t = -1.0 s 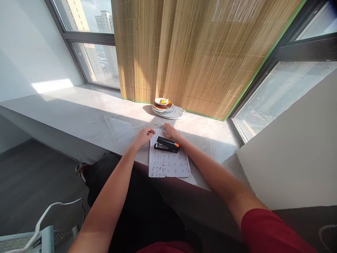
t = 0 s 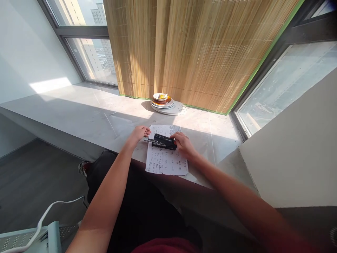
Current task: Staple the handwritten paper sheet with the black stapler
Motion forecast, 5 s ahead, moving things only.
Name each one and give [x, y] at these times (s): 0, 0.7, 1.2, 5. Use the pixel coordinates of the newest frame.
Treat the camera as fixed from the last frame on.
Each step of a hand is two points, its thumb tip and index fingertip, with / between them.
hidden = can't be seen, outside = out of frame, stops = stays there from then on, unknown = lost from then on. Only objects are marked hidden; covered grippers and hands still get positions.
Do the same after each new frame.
black stapler: [164, 142] [169, 137] [172, 134] [170, 138]
left hand: [148, 128]/[150, 131] [154, 129]/[158, 130] [153, 127]/[153, 128] [154, 121]/[155, 124]
right hand: [175, 138]/[168, 139] [169, 143]/[161, 141] [174, 136]/[170, 131] unknown

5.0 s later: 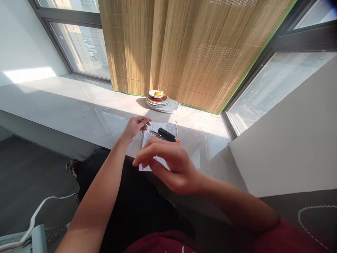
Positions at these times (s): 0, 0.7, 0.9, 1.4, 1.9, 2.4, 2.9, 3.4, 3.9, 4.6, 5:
black stapler: [166, 136] [164, 135] [164, 135] [164, 135] [164, 135] [165, 135] [174, 135] [170, 140] [191, 127] [184, 140] [181, 140]
handwritten paper sheet: [156, 138] [156, 138] [156, 138] [156, 138] [156, 138] [156, 138] [156, 138] [156, 138] [162, 148] [159, 148] [159, 147]
left hand: [150, 119]/[150, 122] [150, 127]/[151, 126] [153, 127]/[153, 125] [155, 128]/[155, 124] [158, 134]/[156, 133] [155, 134]/[156, 133] [155, 136]/[157, 136] [162, 140]/[159, 136] [165, 145]/[168, 141] [170, 155]/[178, 149] [169, 155]/[177, 150]

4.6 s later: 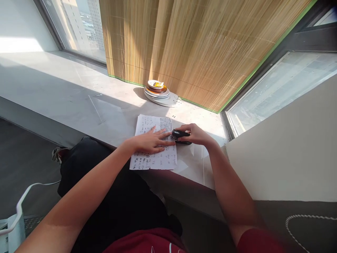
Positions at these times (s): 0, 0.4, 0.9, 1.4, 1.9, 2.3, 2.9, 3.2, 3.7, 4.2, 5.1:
black stapler: [181, 136] [179, 136] [176, 137] [181, 136] [149, 128] [172, 140] [159, 137] [159, 137] [159, 137] [159, 137] [170, 137]
handwritten paper sheet: [154, 143] [153, 142] [153, 142] [152, 142] [146, 142] [169, 151] [158, 148] [154, 148] [173, 154] [166, 151] [166, 149]
left hand: [165, 151]/[174, 146] [164, 151]/[173, 147] [164, 150]/[174, 145] [161, 149]/[172, 145] [140, 111]/[145, 114] [144, 114]/[148, 117] [140, 111]/[144, 114] [140, 112]/[144, 115] [155, 130]/[159, 128] [152, 131]/[155, 127] [150, 127]/[154, 126]
right hand: [177, 139]/[173, 134] [176, 139]/[172, 137] [177, 140]/[172, 138] [176, 137]/[177, 135] [149, 129]/[153, 129] [172, 129]/[174, 134] [151, 120]/[153, 114] [150, 120]/[151, 113] [168, 124]/[169, 118] [168, 119]/[169, 125] [176, 133]/[169, 134]

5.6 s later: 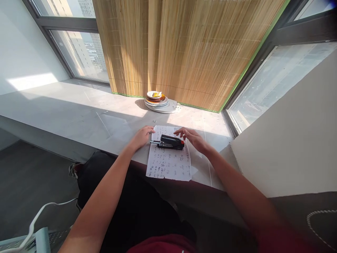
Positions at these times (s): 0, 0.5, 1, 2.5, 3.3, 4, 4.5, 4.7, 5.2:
black stapler: [171, 143] [173, 132] [172, 133] [173, 142] [173, 142] [170, 139] stops
left hand: [148, 134]/[155, 133] [150, 125]/[155, 125] [154, 129]/[158, 130] [150, 124]/[152, 124] [149, 128]/[151, 128] [154, 123]/[157, 124] [158, 131]/[163, 126] [160, 133]/[160, 130] [160, 136]/[160, 137]
right hand: [178, 134]/[172, 136] [177, 136]/[169, 132] [174, 137]/[167, 133] [190, 129]/[189, 131] [188, 127]/[181, 127] [167, 142]/[165, 135] stops

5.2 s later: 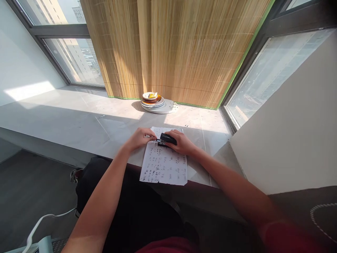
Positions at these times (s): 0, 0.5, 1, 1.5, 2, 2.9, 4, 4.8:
left hand: [157, 138]/[157, 138] [155, 129]/[154, 129] [158, 134]/[157, 131] [157, 136]/[157, 135] [160, 142]/[159, 141] stops

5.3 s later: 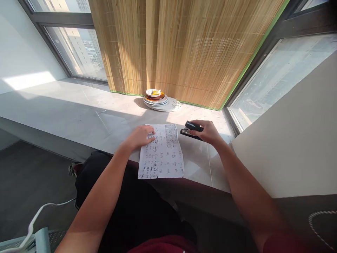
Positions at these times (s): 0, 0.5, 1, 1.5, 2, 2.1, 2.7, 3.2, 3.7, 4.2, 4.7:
black stapler: [192, 130] [187, 136] [181, 143] [180, 144] [186, 142] [189, 134] [161, 139] [157, 140] stops
handwritten paper sheet: [161, 150] [160, 151] [159, 151] [160, 151] [159, 150] [157, 149] [160, 151] [160, 151] [155, 151] [156, 150] [169, 156]
left hand: [155, 139]/[156, 136] [169, 156]/[180, 151] [170, 156]/[180, 152] [169, 156]/[180, 152] [168, 156]/[179, 153] [166, 154]/[175, 153] [153, 125]/[154, 130] [149, 122]/[152, 127] [147, 121]/[149, 126] [145, 120]/[148, 125] [159, 137]/[162, 134]

